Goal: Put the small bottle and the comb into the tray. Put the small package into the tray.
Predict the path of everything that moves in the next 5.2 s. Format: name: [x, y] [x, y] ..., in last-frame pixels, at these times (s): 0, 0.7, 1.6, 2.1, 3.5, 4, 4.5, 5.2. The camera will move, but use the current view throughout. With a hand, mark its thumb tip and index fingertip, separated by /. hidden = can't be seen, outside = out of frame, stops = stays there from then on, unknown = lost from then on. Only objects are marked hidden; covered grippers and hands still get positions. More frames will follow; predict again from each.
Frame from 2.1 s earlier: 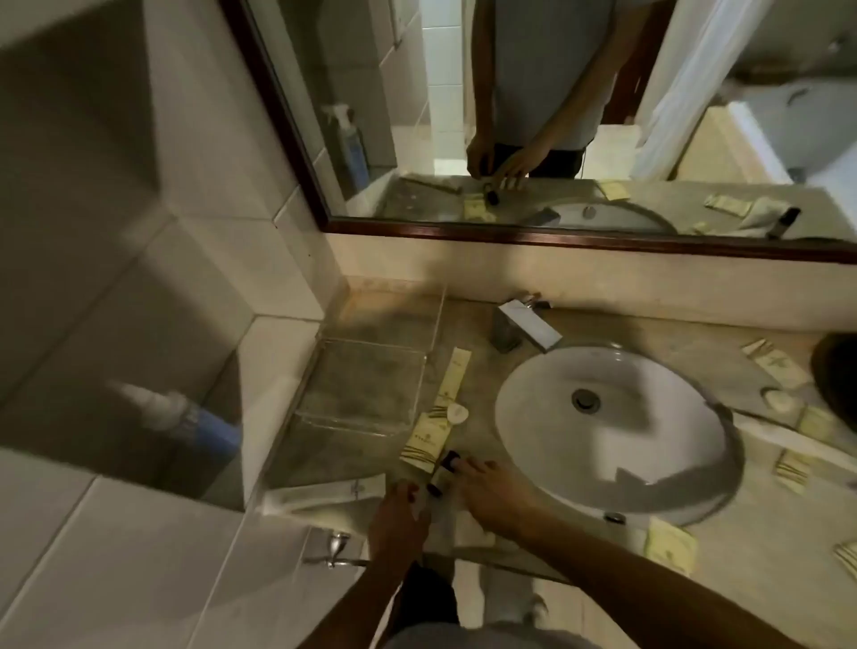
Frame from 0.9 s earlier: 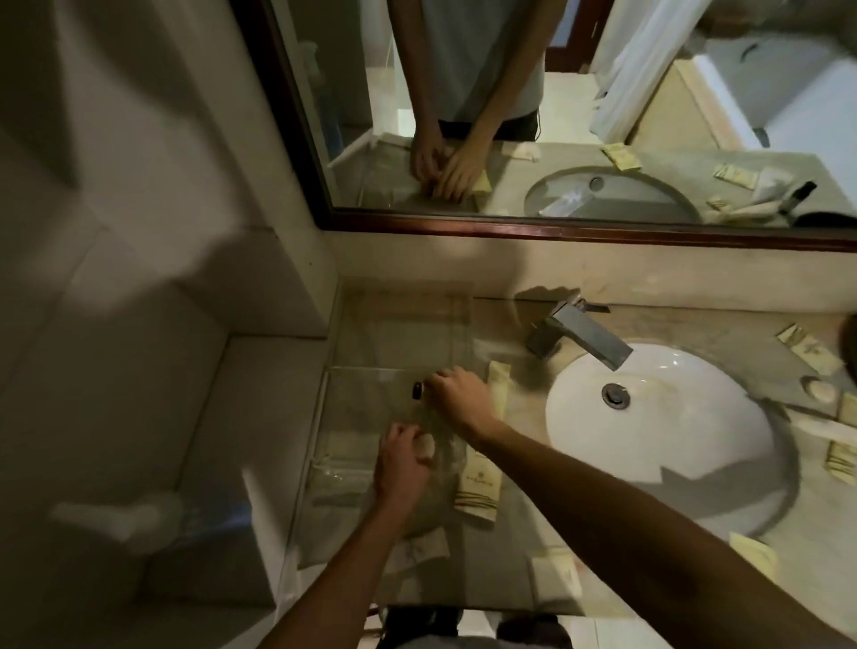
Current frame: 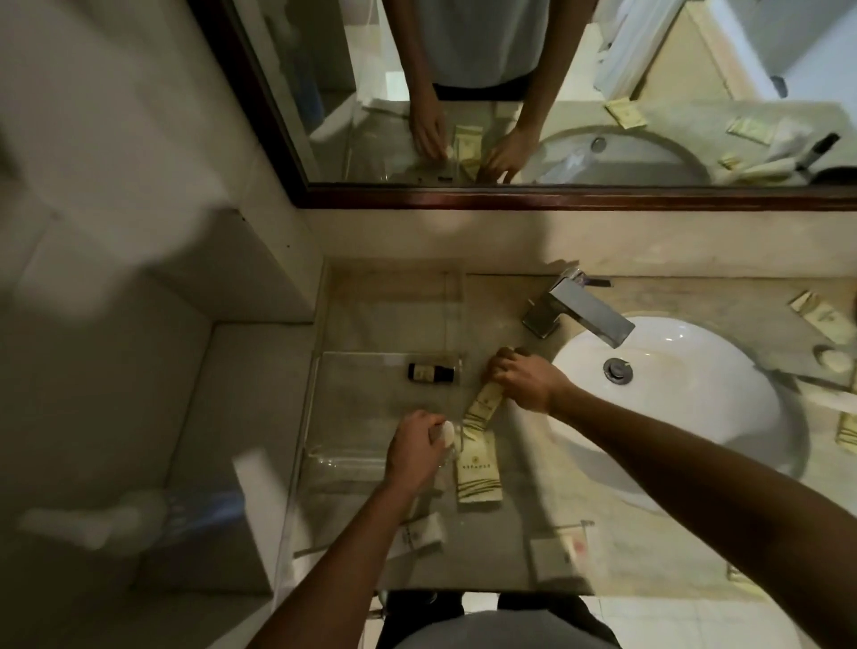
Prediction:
long yellow packet: [486, 401] [374, 416] [382, 432] stops
yellow striped sachet: [478, 467] [478, 467] [491, 455] [518, 454] [368, 400] stops
small translucent packet: [560, 554] [560, 554] [560, 554] [538, 549] hidden hidden hidden hidden
yellow striped sachet: [743, 577] [743, 577] [743, 577] [743, 577] [743, 577] [777, 550] [852, 554] [834, 568]
yellow striped sachet: outside outside outside outside outside outside outside [840, 538]
left hand: [444, 429]/[445, 416] [396, 482]/[388, 456] [448, 491]/[451, 481] [526, 541]/[526, 520] [590, 572]/[586, 504] [800, 578]/[750, 535] outside/[843, 526] [849, 551]/[811, 508]
right hand: [506, 395]/[489, 381] [386, 427]/[391, 403] [503, 482]/[482, 460] [517, 483]/[514, 445] [592, 539]/[595, 480] [826, 596]/[829, 595] outside outside/[855, 543]

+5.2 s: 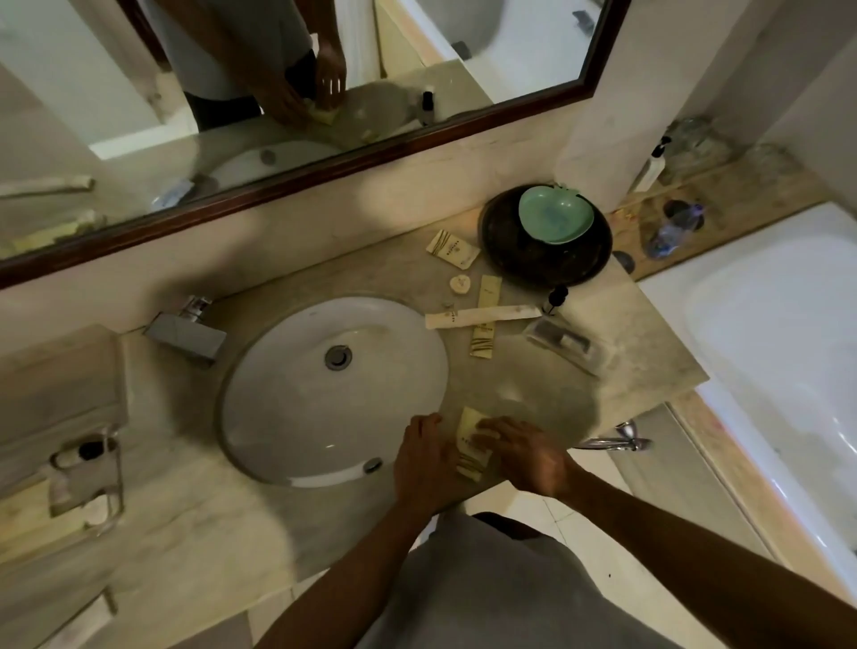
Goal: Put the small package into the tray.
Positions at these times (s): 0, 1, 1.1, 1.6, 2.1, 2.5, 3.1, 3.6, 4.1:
yellow striped sachet: [23, 508] [23, 508] [23, 508] [23, 508] [23, 508] [36, 502] outside outside [19, 478]
yellow striped sachet: [467, 464] [480, 446] [463, 449] [286, 510] [172, 565] [172, 565] [172, 565] [172, 565] [145, 575]
yellow striped sachet: [475, 435] [482, 443] [465, 446] [289, 506] [177, 558] [177, 558] [177, 558] [177, 558] [150, 569]
clear plastic razor packet: [568, 344] [491, 388] [473, 385] [296, 451] [176, 494] [199, 476] outside hidden hidden
left hand: [465, 447]/[442, 422] [475, 462]/[470, 422] [462, 466]/[454, 425] [283, 526]/[272, 484] [90, 557]/[90, 522] [5, 520]/[6, 487] outside outside outside
right hand: [499, 464]/[478, 436] [500, 412]/[502, 387] [479, 403]/[481, 385] [304, 458]/[291, 446] [161, 520]/[168, 490] [174, 509]/[188, 483] outside [54, 492]/[40, 478] [130, 619]/[147, 537]

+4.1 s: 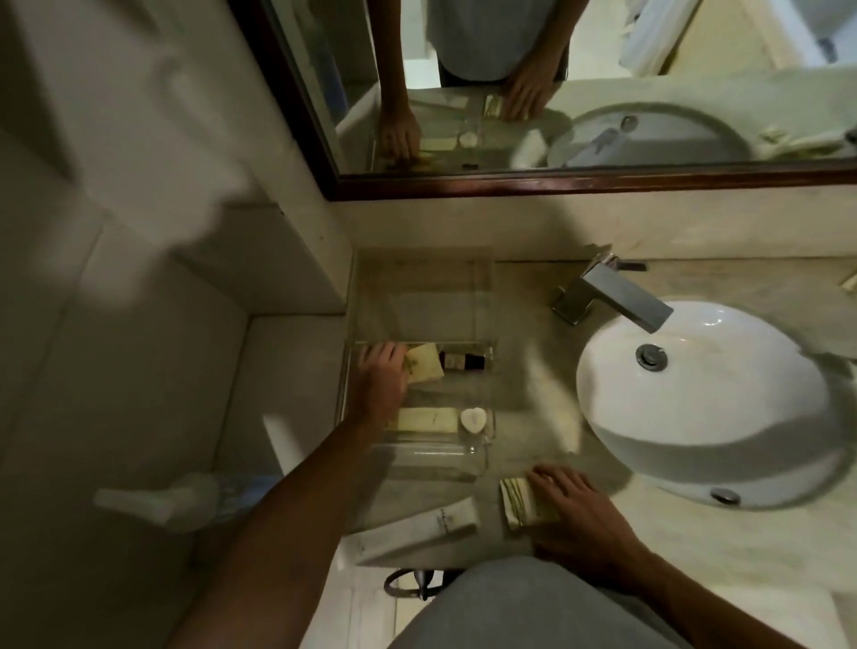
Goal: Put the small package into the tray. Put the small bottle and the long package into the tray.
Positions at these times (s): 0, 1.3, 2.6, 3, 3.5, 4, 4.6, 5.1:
yellow striped sachet: [418, 363] [398, 363] stops
yellow striped sachet: [525, 503] [394, 413] [381, 413] stops
yellow striped sachet: [530, 500] [395, 409] [384, 409] stops
long white packet: hidden hidden [852, 404] outside outside outside outside hidden
long yellow packet: outside outside outside outside outside [758, 410] [532, 412] [423, 416]
small dark bottle: outside outside outside outside outside outside [616, 413] [534, 411]
left hand: [403, 375]/[403, 358] [374, 410]/[377, 396] outside outside outside [818, 438]/[824, 424] [519, 407]/[509, 408] [419, 421]/[419, 417]
right hand: [529, 542]/[526, 468] [442, 440]/[445, 406] outside outside outside outside [611, 424]/[618, 413] [529, 421]/[535, 409]

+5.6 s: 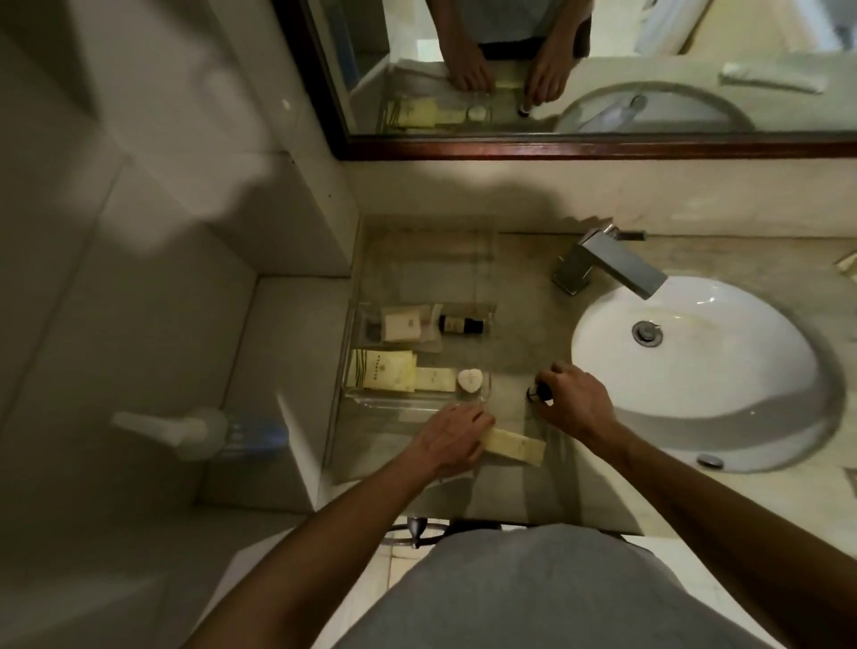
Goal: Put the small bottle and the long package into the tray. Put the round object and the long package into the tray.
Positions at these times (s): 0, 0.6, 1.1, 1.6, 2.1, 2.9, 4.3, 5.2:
yellow striped sachet: [384, 369] [398, 369] [399, 370] [392, 374] [380, 377] [396, 364] [432, 373] [445, 372]
long yellow packet: [493, 440] [488, 443] [482, 439] [479, 385] [409, 355] [429, 359] hidden hidden
small dark bottle: [540, 392] [455, 340] [461, 337] stops
left hand: [485, 440]/[489, 424] [382, 382]/[387, 349] [388, 386]/[387, 359] [378, 395]/[376, 366] [367, 397]/[361, 368] [381, 388]/[385, 341] [407, 380]/[389, 351] [729, 401]/[726, 353]
right hand: [535, 399]/[539, 388] [452, 349]/[455, 329] [487, 444]/[486, 424] [487, 409]/[491, 379] [412, 364]/[404, 340] [457, 385]/[449, 368] [442, 366]/[443, 355] outside

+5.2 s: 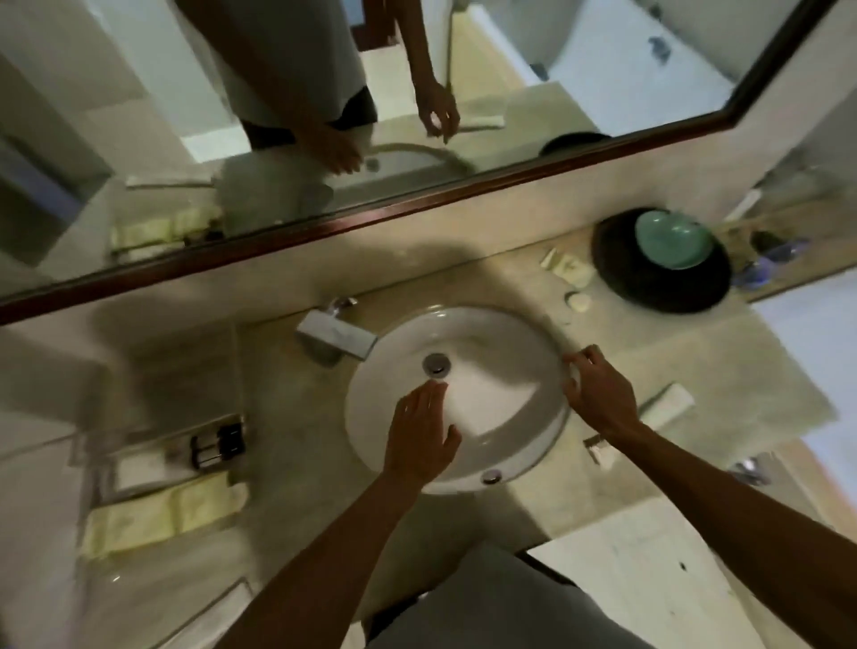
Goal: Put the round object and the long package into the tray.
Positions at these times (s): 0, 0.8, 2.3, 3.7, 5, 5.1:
round white soap: [578, 301] [599, 327] [508, 389] [212, 468] [222, 476] [223, 476]
yellow striped sachet: [568, 268] [568, 268] [479, 393] [207, 500] [185, 507] [182, 508]
left hand: [454, 429]/[441, 386] [551, 372]/[543, 336] [456, 421]/[460, 389] [191, 514]/[192, 481] [143, 522]/[138, 492] [136, 527]/[132, 498]
right hand: [569, 385]/[567, 366] [580, 335]/[583, 316] [500, 413]/[502, 383] [218, 485]/[219, 453] [215, 497]/[212, 464] [205, 518]/[203, 475]

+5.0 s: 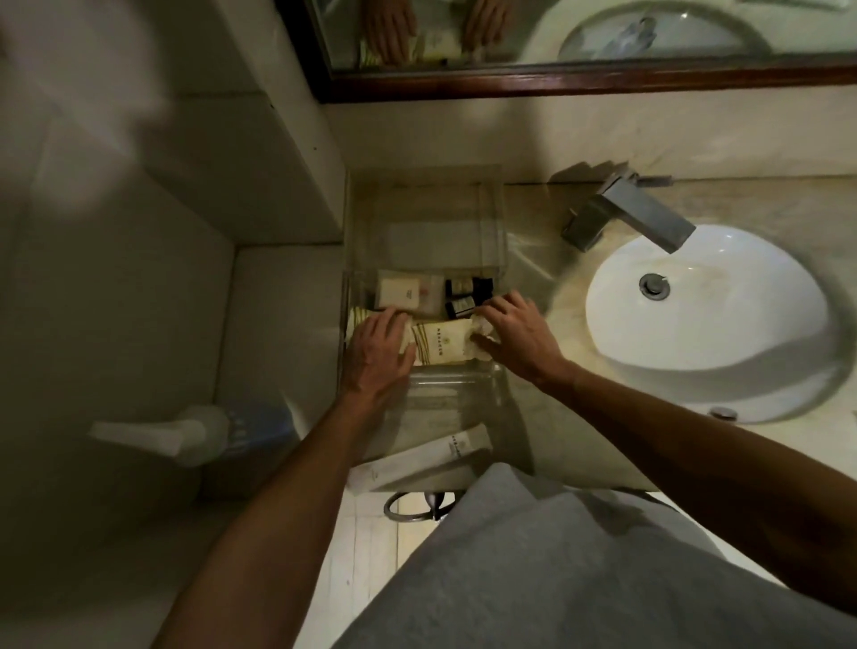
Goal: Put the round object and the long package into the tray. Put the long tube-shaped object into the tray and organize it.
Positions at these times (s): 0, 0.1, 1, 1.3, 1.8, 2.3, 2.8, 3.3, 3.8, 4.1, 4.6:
long white packet: outside outside outside outside outside outside outside outside [553, 383] [519, 405] [469, 370]
long white packet: [419, 458] [419, 458] [419, 458] [419, 458] [422, 467] [418, 330] stops
left hand: [413, 342]/[403, 314] [405, 345]/[399, 318] [447, 360]/[448, 329] [583, 375]/[579, 335] [429, 485]/[415, 441] [427, 343]/[419, 318] [578, 374]/[573, 323] [630, 413]/[639, 377] [529, 438]/[528, 396] [523, 439]/[499, 404] [451, 386]/[456, 362]
right hand: [476, 342]/[476, 311] [465, 357]/[465, 318] [531, 359]/[533, 360] [687, 381]/[685, 384] [653, 410]/[647, 405] [567, 397]/[556, 384] [746, 430]/[744, 407] [845, 431]/[840, 416] [563, 393]/[559, 377] [584, 376]/[600, 396] [589, 396]/[587, 377]

